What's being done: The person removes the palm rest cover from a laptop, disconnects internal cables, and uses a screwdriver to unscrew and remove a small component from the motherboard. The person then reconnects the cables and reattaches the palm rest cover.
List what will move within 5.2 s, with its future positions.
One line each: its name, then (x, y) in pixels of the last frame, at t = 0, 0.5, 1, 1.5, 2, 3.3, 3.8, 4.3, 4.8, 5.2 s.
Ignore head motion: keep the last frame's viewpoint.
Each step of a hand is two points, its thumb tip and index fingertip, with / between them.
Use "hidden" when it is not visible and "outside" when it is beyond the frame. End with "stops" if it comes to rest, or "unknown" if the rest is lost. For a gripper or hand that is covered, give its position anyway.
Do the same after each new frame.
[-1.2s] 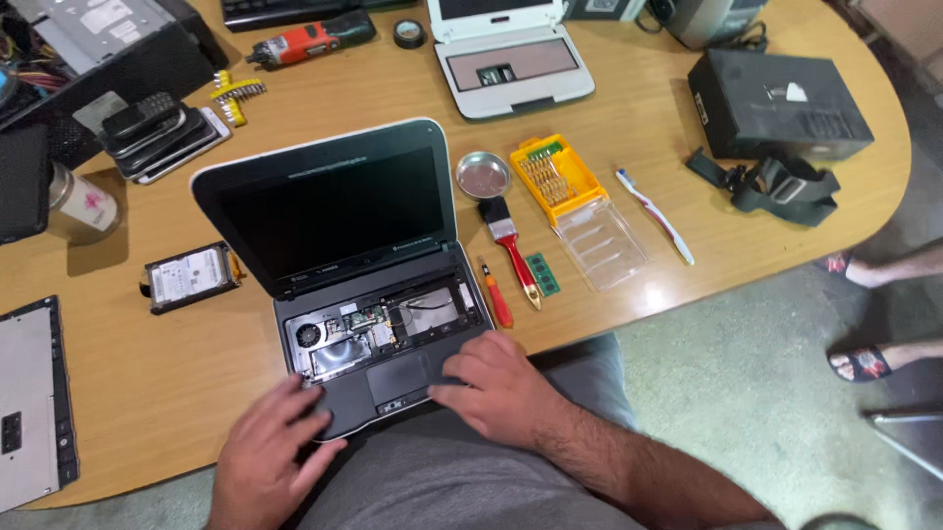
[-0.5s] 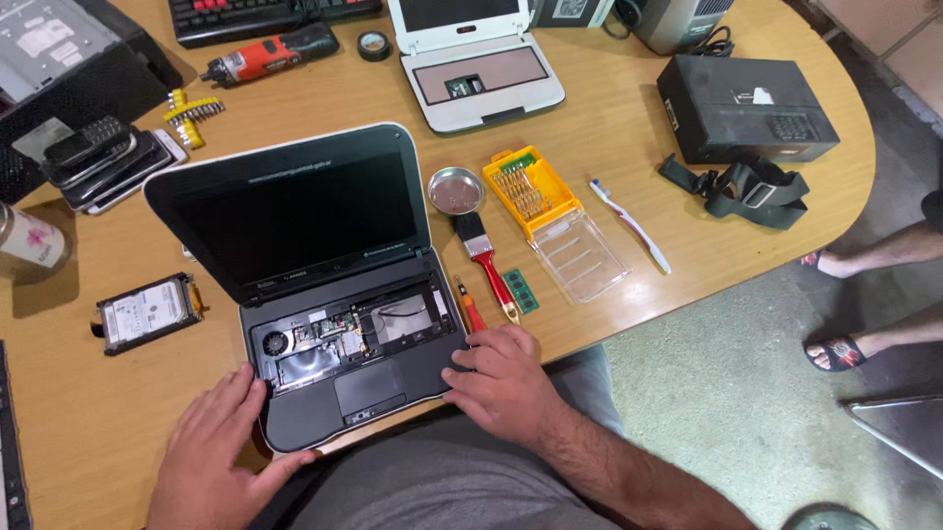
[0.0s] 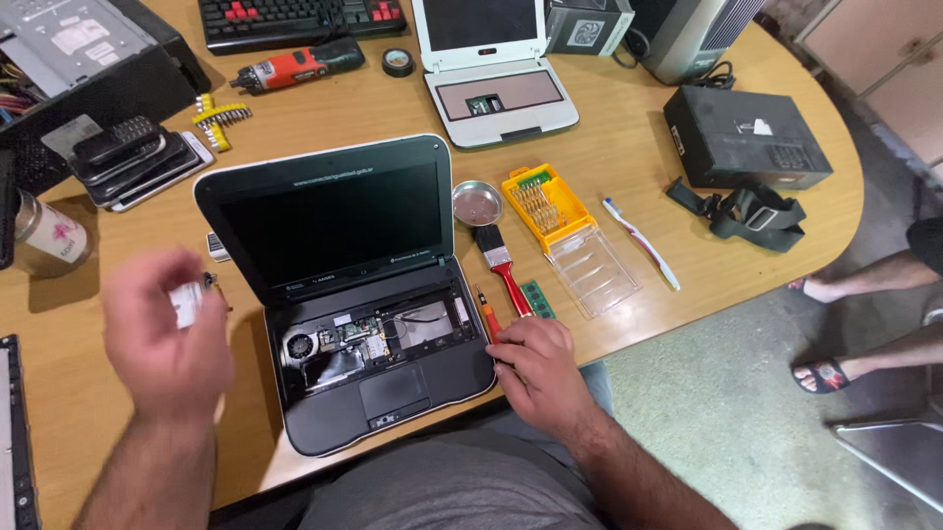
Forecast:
open black laptop with white trim: (358, 286) (332, 291) (353, 290) (354, 287) (345, 294) (353, 279) stops
orange-red screwdriver: (489, 317) (481, 320) (582, 167) (515, 157) (484, 178) (494, 177) (504, 172) (508, 171) (452, 249) (420, 273)
left hand: (210, 295)/(192, 262) (210, 248)/(169, 208) (247, 245)/(219, 213) (236, 248)/(230, 235) (210, 265)/(202, 247) (236, 300)/(219, 295) (342, 317)/(338, 313) (342, 318)/(340, 316) (371, 331)/(375, 297) (376, 334)/(380, 322)
right hand: (496, 365)/(488, 353) (480, 345)/(480, 339) (578, 161)/(595, 149) (512, 147)/(512, 133) (482, 167)/(488, 153) (495, 161)/(501, 155) (502, 154)/(505, 148) (512, 151)/(511, 146) (441, 224)/(450, 213) (406, 259)/(417, 242)

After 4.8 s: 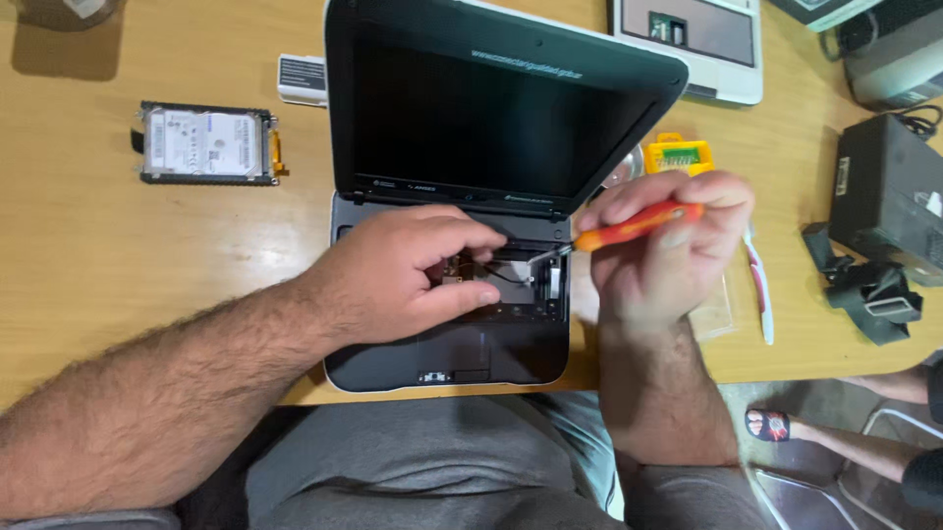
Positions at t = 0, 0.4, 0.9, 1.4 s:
orange-red screwdriver: (625, 230) (570, 242) (551, 249) (538, 252)
left hand: (492, 295)/(502, 248) (490, 297)/(494, 279) (481, 277)/(483, 282) (478, 277)/(484, 269)
right hand: (688, 217)/(687, 200) (609, 242)/(618, 217) (571, 266)/(592, 220) (562, 262)/(571, 216)

